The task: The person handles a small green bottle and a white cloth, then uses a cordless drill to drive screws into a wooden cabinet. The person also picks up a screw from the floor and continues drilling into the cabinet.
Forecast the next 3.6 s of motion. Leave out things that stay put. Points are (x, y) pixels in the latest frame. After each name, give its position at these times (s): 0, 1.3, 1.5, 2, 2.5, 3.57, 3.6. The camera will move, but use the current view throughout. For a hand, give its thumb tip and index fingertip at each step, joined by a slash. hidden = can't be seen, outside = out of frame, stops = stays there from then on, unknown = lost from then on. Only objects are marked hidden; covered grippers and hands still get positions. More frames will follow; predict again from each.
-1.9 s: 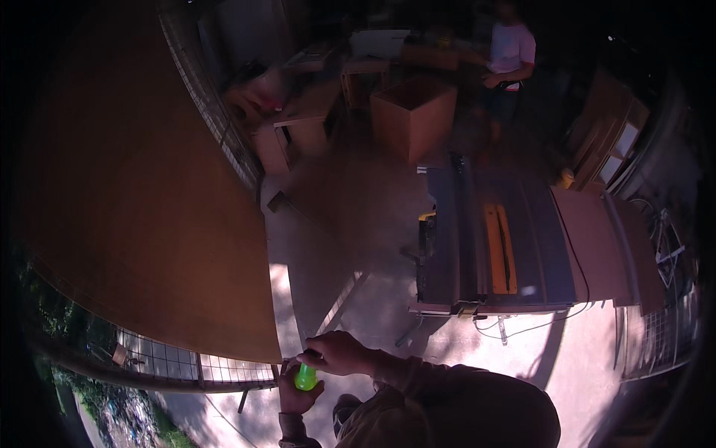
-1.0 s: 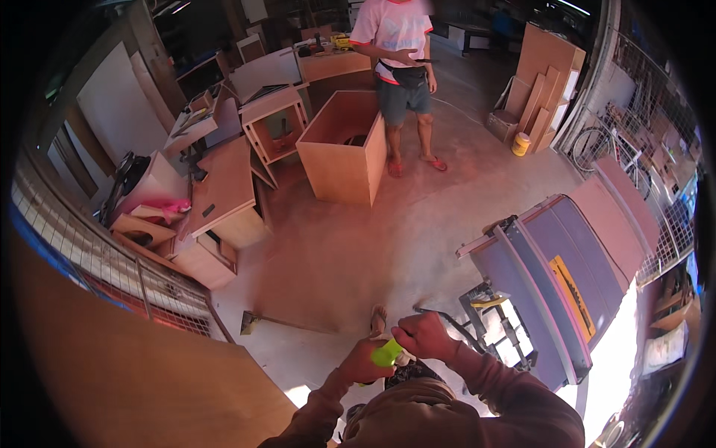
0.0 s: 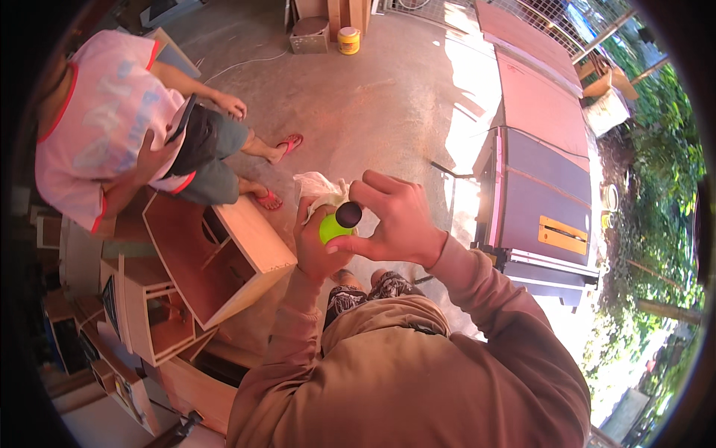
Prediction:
small green bottle with black cap: (337, 227) outside outside outside outside outside outside
white cloth: (318, 190) outside outside hidden hidden outside outside
left hand: (355, 230)/(341, 211) outside outside outside outside outside outside
right hand: (334, 240)/(365, 205) outside outside outside outside outside outside

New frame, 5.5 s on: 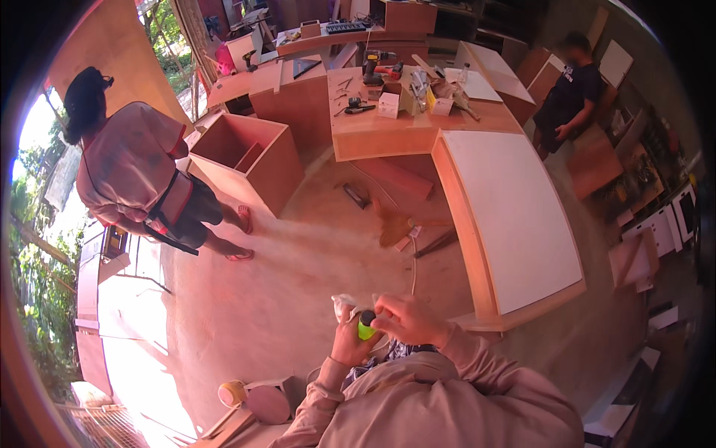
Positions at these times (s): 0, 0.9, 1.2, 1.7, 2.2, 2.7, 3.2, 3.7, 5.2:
small green bottle with black cap: (365, 328) (278, 141) (281, 103) (300, 88) (337, 96) (336, 92) (334, 86) (334, 87) (337, 92)
white cloth: (343, 306) (282, 129) (287, 94) (308, 81) (345, 87) (340, 82) (335, 77) (337, 78) (337, 85)
small dark screw: hidden (328, 122) (333, 115) (341, 106) (342, 71) (336, 73) (335, 72) hidden (335, 74)
left hand: (382, 333)/(375, 314) (286, 137)/(285, 137) (290, 100)/(288, 100) (309, 88)/(309, 87) (346, 98)/(343, 93) (345, 92)/(341, 89) (340, 89)/(343, 82) (339, 88)/(342, 84) (344, 92)/(345, 83)
right hand: (375, 321)/(385, 316) (337, 127)/(339, 125) (337, 111)/(343, 109) (342, 108)/(344, 107) (347, 74)/(349, 73) (340, 76)/(342, 75) (339, 76)/(340, 75) (339, 80)/(339, 77) (341, 78)/(343, 80)

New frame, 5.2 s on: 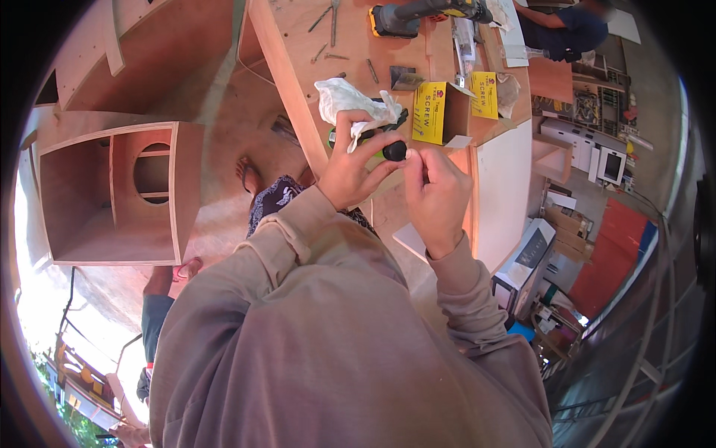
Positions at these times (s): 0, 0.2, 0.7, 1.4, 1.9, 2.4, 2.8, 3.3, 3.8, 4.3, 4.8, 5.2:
white cloth: (352, 104) (349, 105) (348, 98) (357, 105) (361, 101) (355, 108) (357, 105) (364, 109) (359, 109) (361, 112) stops
left hand: (398, 167)/(398, 138) (400, 165)/(398, 136) (402, 164)/(404, 134) (403, 184)/(403, 149) (403, 181)/(402, 150) (397, 178)/(400, 148) (402, 172)/(401, 140) (407, 180)/(405, 157) (406, 177)/(406, 150) (408, 175)/(403, 149) (411, 177)/(406, 149) (410, 170)/(409, 149)
right hand: (410, 153)/(415, 161) (414, 149)/(417, 160) (416, 149)/(418, 162) (421, 153)/(423, 173) (418, 151)/(421, 164) (416, 150)/(420, 167) (417, 149)/(419, 163) (415, 153)/(425, 172) (426, 169)/(427, 163) (422, 162)/(420, 157) (422, 162)/(420, 156) (420, 168)/(421, 160)

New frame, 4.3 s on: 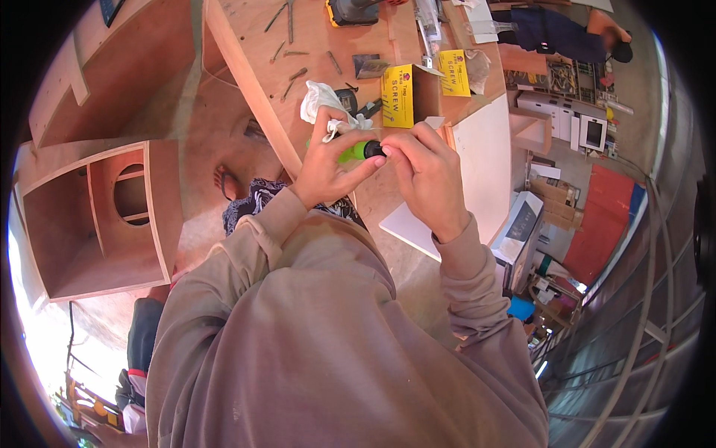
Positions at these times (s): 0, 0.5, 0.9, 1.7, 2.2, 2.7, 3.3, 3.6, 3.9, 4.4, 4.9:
grey and yellow cordless drill: (356, 10) (356, 10) (356, 10) (356, 10) (356, 10) outside (552, 69) (548, 223) (541, 226) (528, 221) (525, 210)
left hand: (380, 163)/(372, 138) (383, 165)/(375, 136) (381, 158)/(378, 136) (374, 158)/(372, 146) (369, 153)/(371, 140) (352, 155)/(356, 145) (363, 151)/(364, 141) (371, 152)/(372, 142) (373, 150)/(373, 140) stops
right hand: (392, 148)/(388, 143) (391, 148)/(389, 143) (390, 155)/(390, 146) (388, 162)/(387, 149) (376, 156)/(379, 135) outside/(379, 3) (549, 54)/(540, 29) (524, 239)/(527, 184) (520, 249)/(518, 219) (515, 246)/(510, 209) (518, 236)/(510, 205)

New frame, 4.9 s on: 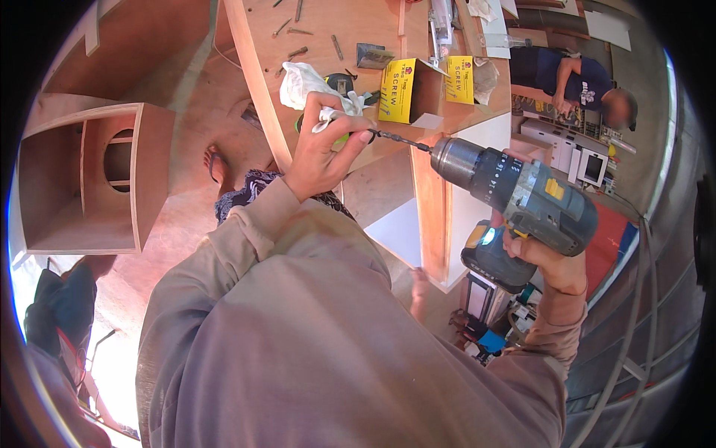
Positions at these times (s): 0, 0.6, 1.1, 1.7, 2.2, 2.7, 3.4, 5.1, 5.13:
grey and yellow cordless drill: (526, 202) (540, 180) (544, 169) stops
right hand: (512, 244)/(505, 208) (534, 231)/(524, 198) (543, 223)/(529, 187) (540, 224)/(513, 170) (547, 227)/(538, 196) (549, 223)/(516, 166) (555, 219)/(523, 188) (557, 232)/(519, 170) (556, 230)/(518, 169)

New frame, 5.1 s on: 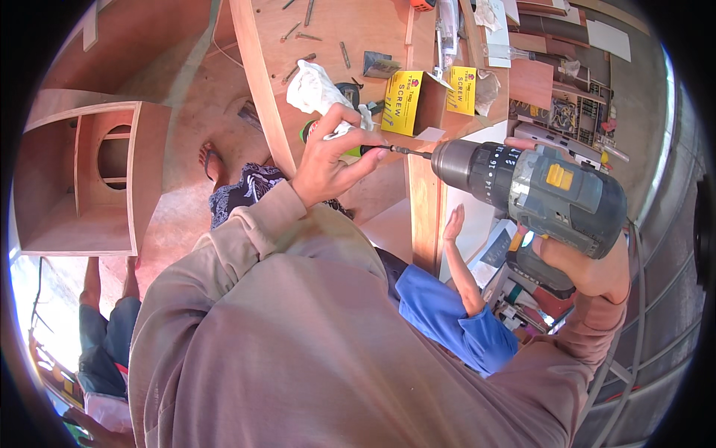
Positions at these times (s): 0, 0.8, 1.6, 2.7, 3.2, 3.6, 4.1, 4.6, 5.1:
right hand: (547, 251)/(519, 198) (535, 252)/(537, 238) (539, 241)/(532, 206) (539, 240)/(533, 204) (538, 239)/(534, 209) (542, 243)/(534, 206) (541, 241)/(533, 204) (541, 243)/(534, 200) (538, 246)/(531, 195)

